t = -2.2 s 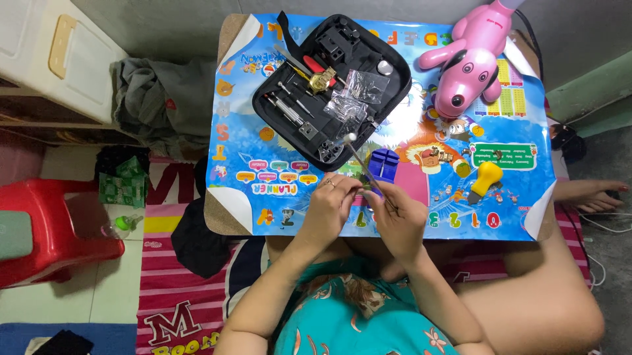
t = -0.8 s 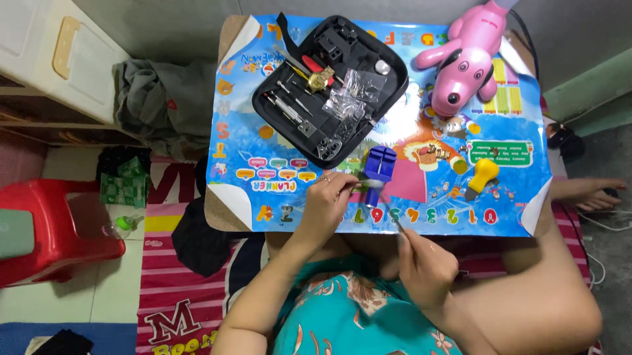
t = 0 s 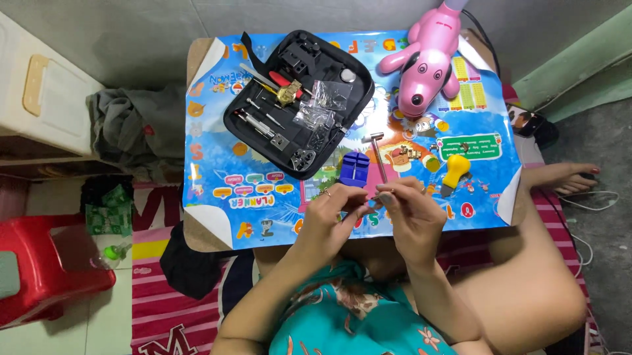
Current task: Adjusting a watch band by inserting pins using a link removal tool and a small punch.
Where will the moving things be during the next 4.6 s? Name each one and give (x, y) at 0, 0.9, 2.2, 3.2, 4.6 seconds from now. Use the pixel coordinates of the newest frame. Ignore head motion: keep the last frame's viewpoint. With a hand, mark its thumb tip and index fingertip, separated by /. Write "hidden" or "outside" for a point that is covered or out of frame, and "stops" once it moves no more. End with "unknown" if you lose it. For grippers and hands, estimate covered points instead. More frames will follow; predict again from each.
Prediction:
small metal watch band link: (373, 198) hidden (366, 145) (363, 154) (366, 155)
left hand: (369, 205)/(370, 198) (364, 154)/(364, 143) (361, 149)/(366, 147) (359, 160)/(364, 155) (362, 157)/(364, 157)
right hand: (384, 192)/(379, 186) (395, 161)/(395, 156) (378, 148)/(376, 141) (375, 150)/(370, 145) (378, 151)/(374, 146)

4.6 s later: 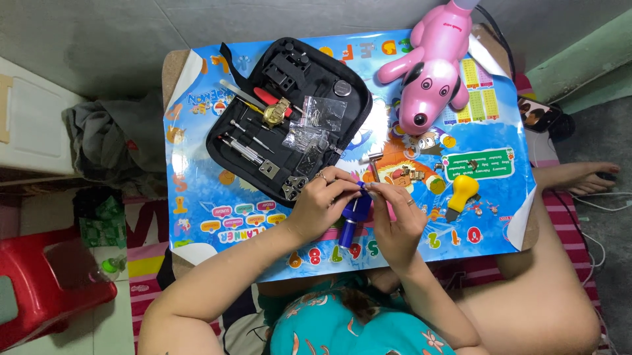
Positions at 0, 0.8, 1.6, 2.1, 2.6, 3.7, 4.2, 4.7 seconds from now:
right hand: (375, 189)/(370, 185) (378, 190)/(374, 182) (373, 189)/(369, 182) (370, 187)/(363, 180) (366, 187)/(358, 181) (367, 187)/(359, 182) (365, 187)/(360, 185) (397, 198)/(398, 189)

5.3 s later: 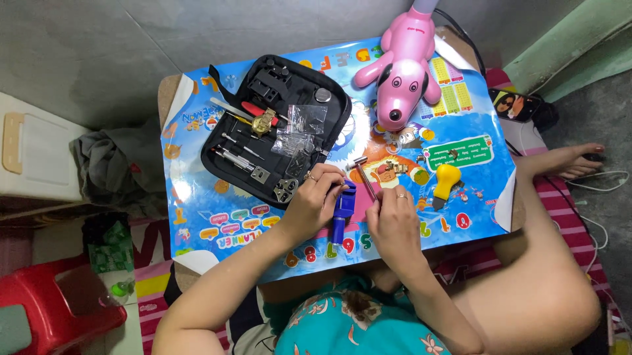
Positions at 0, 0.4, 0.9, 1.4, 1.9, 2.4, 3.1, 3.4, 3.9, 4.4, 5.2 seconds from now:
small metal hammer: (367, 182) (377, 187) (369, 206) (369, 209) (367, 208) (361, 176) (355, 173) stops
blue link removal tool: (343, 209) (343, 210) (343, 211) (341, 214) (341, 213) (340, 209) (342, 209) (342, 207) (339, 205) (337, 201) (338, 191)
small metal watch band link: hidden hidden hidden hidden hidden hidden (348, 175) (355, 176) (365, 177) (367, 170) (369, 159)
left hand: (344, 184)/(342, 186) (346, 185)/(342, 186) (342, 189)/(343, 186) (340, 188)/(342, 186) (338, 188)/(340, 187) (343, 183)/(338, 184) (333, 185)/(343, 179) (336, 194)/(347, 177) (351, 200)/(351, 186) (349, 203)/(342, 171) (346, 190)/(340, 166)
right hand: (377, 202)/(377, 198) (383, 207)/(378, 204) (383, 233)/(382, 214) (383, 237)/(382, 220) (377, 234)/(377, 217) (370, 189)/(372, 179) (356, 175)/(352, 166) (374, 171)/(364, 162) (376, 172)/(370, 165) (349, 185)/(344, 172) (378, 160)/(371, 156)

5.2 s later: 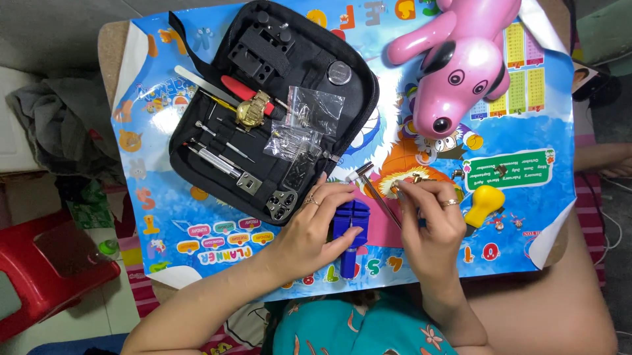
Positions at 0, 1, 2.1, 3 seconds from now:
blue link removal tool: (351, 232) (359, 239) (385, 267) (369, 274)
left hand: (361, 227)/(357, 196) (366, 241)/(356, 200) (348, 234)/(355, 232) (363, 276)/(374, 272)
right hand: (408, 190)/(400, 184) (378, 226)/(376, 214) (408, 244)/(411, 233) (373, 269)/(363, 272)

